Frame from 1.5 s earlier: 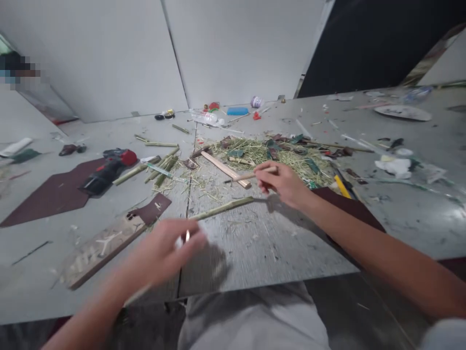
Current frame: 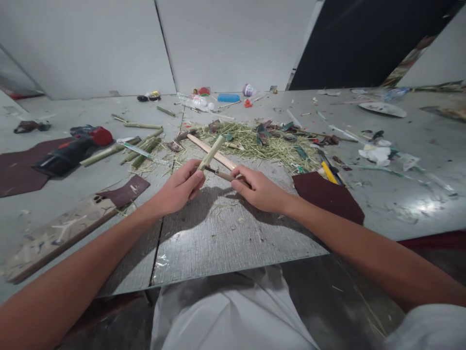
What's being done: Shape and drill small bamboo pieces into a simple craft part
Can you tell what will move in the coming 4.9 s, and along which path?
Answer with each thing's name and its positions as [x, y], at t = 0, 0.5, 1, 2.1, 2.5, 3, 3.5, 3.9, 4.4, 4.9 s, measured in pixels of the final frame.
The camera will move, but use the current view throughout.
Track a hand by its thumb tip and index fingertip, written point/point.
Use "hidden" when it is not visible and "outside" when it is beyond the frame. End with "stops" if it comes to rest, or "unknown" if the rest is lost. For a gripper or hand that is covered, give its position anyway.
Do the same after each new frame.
short green bamboo piece: [206, 160] [203, 160] [203, 162] [200, 166] [209, 170] [200, 166] [201, 164] [201, 166] [206, 170] [197, 164]
left hand: [206, 172]/[206, 177] [202, 170]/[201, 178] [203, 169]/[194, 185] [210, 174]/[194, 187] [213, 176]/[199, 189] [210, 172]/[197, 186] [210, 171]/[199, 186] [211, 170]/[199, 185] [212, 169]/[201, 188] [210, 170]/[199, 182]
right hand: [231, 183]/[233, 185] [231, 183]/[235, 185] [230, 181]/[234, 186] [228, 182]/[233, 189] [226, 183]/[230, 189] [228, 183]/[226, 189] [227, 185]/[229, 193] [226, 184]/[231, 193] [225, 183]/[228, 191] [225, 176]/[226, 189]

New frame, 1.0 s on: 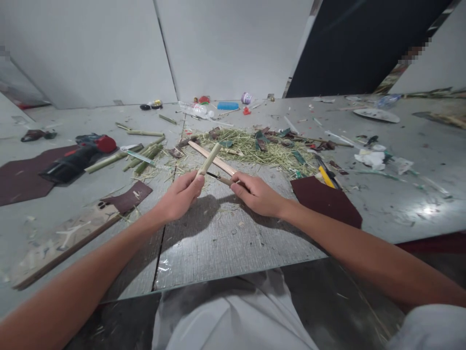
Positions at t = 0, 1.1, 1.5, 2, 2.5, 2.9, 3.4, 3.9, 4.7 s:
short green bamboo piece: [205, 168] [202, 173] [211, 176] [203, 173] [203, 171] [203, 173] [208, 176] [200, 171] [199, 175]
small wooden-handled carving knife: [227, 181] [224, 182] [222, 182] [224, 182] [224, 183] [222, 183] [222, 182] [222, 177] [206, 185]
left hand: [205, 175]/[196, 191] [211, 180]/[196, 193] [214, 181]/[201, 194] [211, 178]/[199, 191] [211, 177]/[201, 191] [212, 175]/[200, 191] [213, 175]/[203, 193] [211, 176]/[201, 188] [214, 175]/[209, 185]
right hand: [231, 186]/[235, 191] [228, 187]/[234, 194] [227, 188]/[231, 194] [228, 188]/[227, 194] [228, 190]/[229, 198] [227, 189]/[231, 198] [225, 188]/[228, 196] [226, 181]/[227, 194] [210, 190]/[208, 202]

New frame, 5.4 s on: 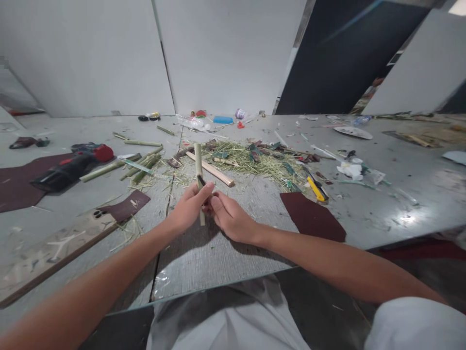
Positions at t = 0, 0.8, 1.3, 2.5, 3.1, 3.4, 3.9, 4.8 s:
short green bamboo piece: [200, 185] [204, 210] stops
small wooden-handled carving knife: [208, 194] [227, 186] [234, 196] stops
bamboo stick wound with red thread: hidden hidden [78, 191] [205, 182] [210, 177] [211, 176] [214, 174] [283, 183]
right hand: [210, 197]/[208, 210] [230, 190]/[226, 179] [231, 173]/[228, 159] [219, 188]/[222, 191] [221, 184]/[224, 191] [223, 184]/[224, 189] [226, 179]/[228, 183] [291, 187]/[292, 191]

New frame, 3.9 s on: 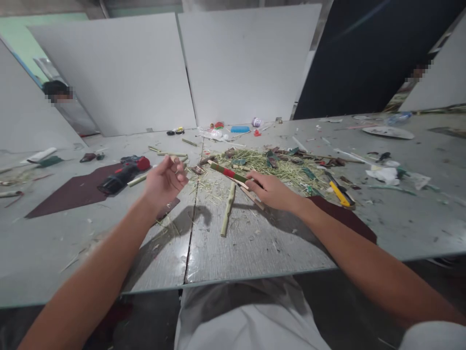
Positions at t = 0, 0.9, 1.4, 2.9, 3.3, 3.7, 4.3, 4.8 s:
small wooden-handled carving knife: [251, 198] [251, 198] [251, 198] [253, 154] [290, 146] [271, 182] [269, 175] [272, 179]
bamboo stick wound with red thread: [237, 177] [300, 186] [301, 181] stops
left hand: [170, 155]/[175, 163] [225, 211]/[219, 220] [209, 219]/[199, 229] [257, 195]/[243, 211] [225, 211]/[208, 227] [175, 197]/[168, 187] [263, 226]/[262, 208] [264, 227]/[262, 209]
right hand: [245, 182]/[247, 186] [310, 191]/[312, 194] [294, 179]/[289, 178] [270, 142]/[264, 149] [306, 115]/[291, 129] [268, 158]/[278, 178] [270, 153]/[277, 173] [271, 157]/[278, 176]

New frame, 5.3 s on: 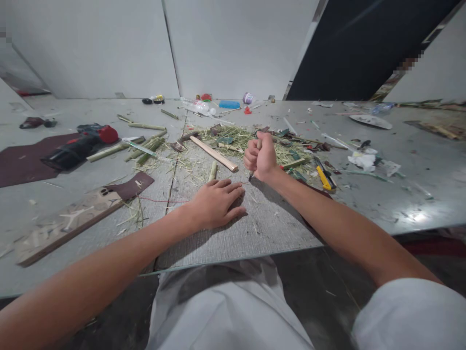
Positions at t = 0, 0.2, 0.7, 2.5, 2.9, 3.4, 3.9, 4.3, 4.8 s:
small wooden-handled carving knife: [255, 158] [268, 147] [262, 152] hidden hidden [265, 151] stops
length of thin red thread: [186, 201] [185, 204] [173, 203] [197, 161] [208, 154] [219, 143] [208, 174] stops
left hand: [246, 211]/[246, 193] [246, 208]/[246, 192] [224, 192]/[225, 193] [166, 156]/[173, 153] [171, 136]/[160, 151] [177, 150]/[164, 163] [205, 168]/[193, 181] [210, 170]/[198, 184] [210, 171]/[199, 185]
right hand: [257, 130]/[260, 154] [278, 113]/[272, 141] [264, 153]/[260, 146] [202, 155]/[209, 162] [238, 158]/[245, 163] [290, 109]/[287, 126] [206, 179]/[218, 188] [208, 181]/[203, 174] [207, 178]/[205, 178]

